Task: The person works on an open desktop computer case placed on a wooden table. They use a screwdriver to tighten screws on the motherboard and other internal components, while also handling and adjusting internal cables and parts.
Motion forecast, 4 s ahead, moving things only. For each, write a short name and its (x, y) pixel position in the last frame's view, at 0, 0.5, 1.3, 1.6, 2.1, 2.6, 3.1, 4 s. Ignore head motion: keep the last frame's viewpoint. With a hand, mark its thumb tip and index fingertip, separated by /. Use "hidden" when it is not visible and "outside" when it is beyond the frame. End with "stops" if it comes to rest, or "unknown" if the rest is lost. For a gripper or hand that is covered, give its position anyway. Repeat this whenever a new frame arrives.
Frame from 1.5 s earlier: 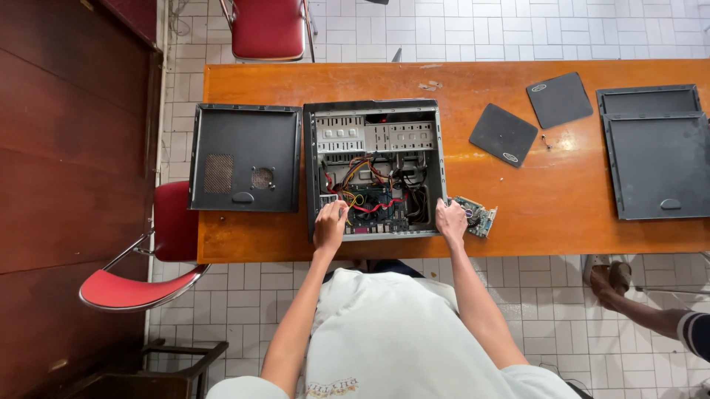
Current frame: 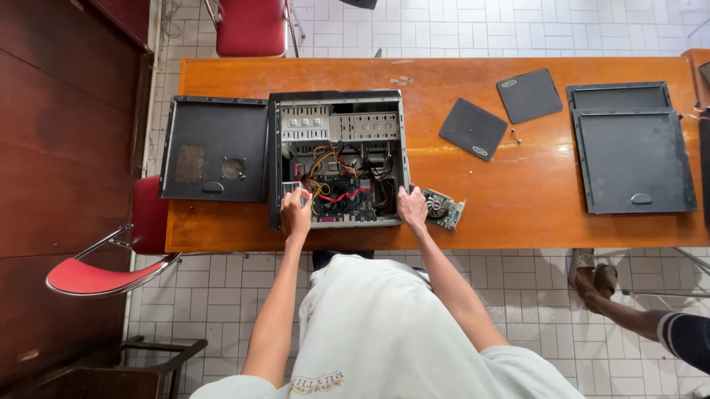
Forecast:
screwdriver with black and red handle: (410, 187) (409, 189) (411, 186) (411, 229) (411, 227) hidden hidden (418, 218)
left hand: (312, 198)/(308, 199) (310, 199)/(308, 200) (311, 201)/(309, 201) (312, 200)/(310, 201) (315, 199)/(311, 200) (368, 201)/(357, 196) (372, 208)/(364, 204) (354, 236)/(351, 228)
right hand: (400, 186)/(408, 193) (400, 186)/(407, 193) (407, 172)/(408, 183) (400, 212)/(402, 228) (399, 216)/(405, 217) (371, 205)/(371, 195) (373, 212)/(370, 210) (412, 184)/(412, 187)

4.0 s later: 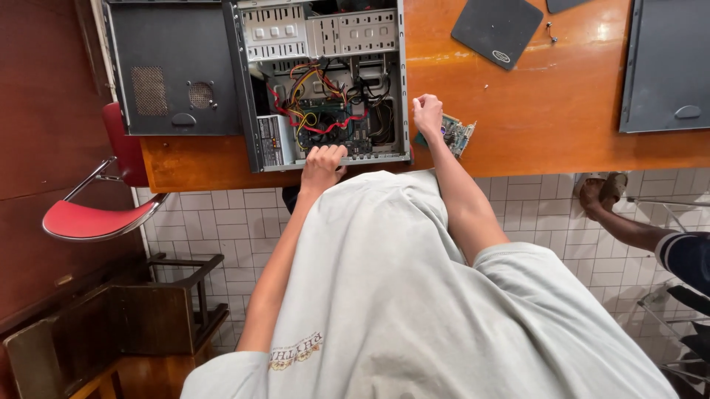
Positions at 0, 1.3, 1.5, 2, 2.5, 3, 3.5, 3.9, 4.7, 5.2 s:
screwdriver with black and red handle: (419, 137) (423, 104) (432, 71) outside outside outside outside outside outside outside
left hand: (346, 166)/(342, 159) (347, 169)/(344, 156) (353, 167)/(345, 154) (336, 159)/(342, 147) (340, 153)/(343, 146) (349, 152)/(343, 147) (345, 152)/(343, 147) (352, 154)/(343, 148) (359, 155)/(343, 148) (364, 159)/(343, 149)
right hand: (413, 97)/(414, 100) (414, 117)/(421, 115) (430, 80)/(442, 69) outside outside outside outside outside outside outside

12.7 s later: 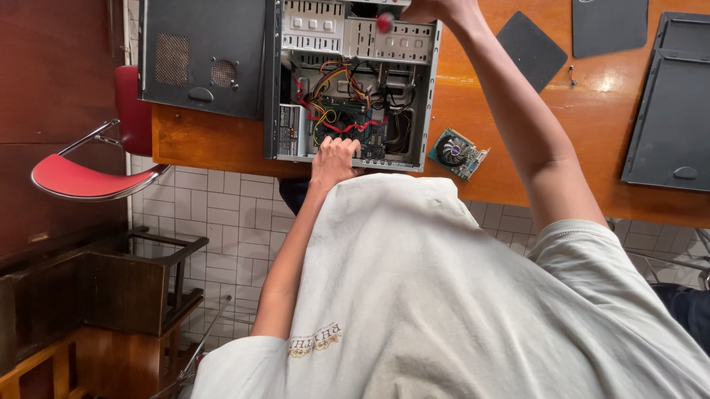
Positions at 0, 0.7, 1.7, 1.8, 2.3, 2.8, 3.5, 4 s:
screwdriver with black and red handle: (385, 23) (341, 106) (377, 107) (393, 90) (414, 153) (412, 75) outside outside
left hand: (368, 169)/(356, 152) (365, 177)/(359, 153) (361, 162)/(360, 145) (376, 172)/(358, 146) (374, 175)/(356, 154) (347, 161)/(353, 153) (371, 158)/(351, 156) (354, 147)/(356, 153)
right hand: (409, 23)/outside (356, 131)/(352, 117) (377, 83)/(378, 96) (391, 81)/(387, 100) (390, 154)/(397, 138) (396, 110)/(403, 61) outside outside

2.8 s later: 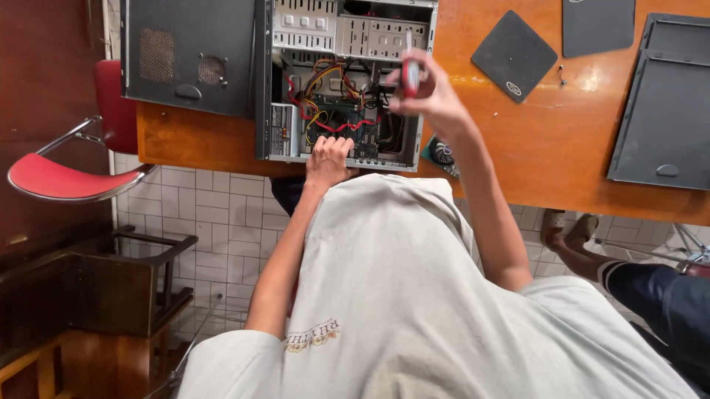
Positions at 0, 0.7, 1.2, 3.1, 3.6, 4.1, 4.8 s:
screwdriver with black and red handle: (409, 73) outside outside hidden hidden outside (460, 14)
left hand: (341, 159)/(348, 151) (365, 156)/(345, 155) (348, 145)/(350, 151) (354, 150)/(350, 148) (362, 165)/(358, 144) (387, 27)/(384, 3) (378, 30)/(390, 17)
right hand: (393, 109)/(400, 59) outside outside unknown

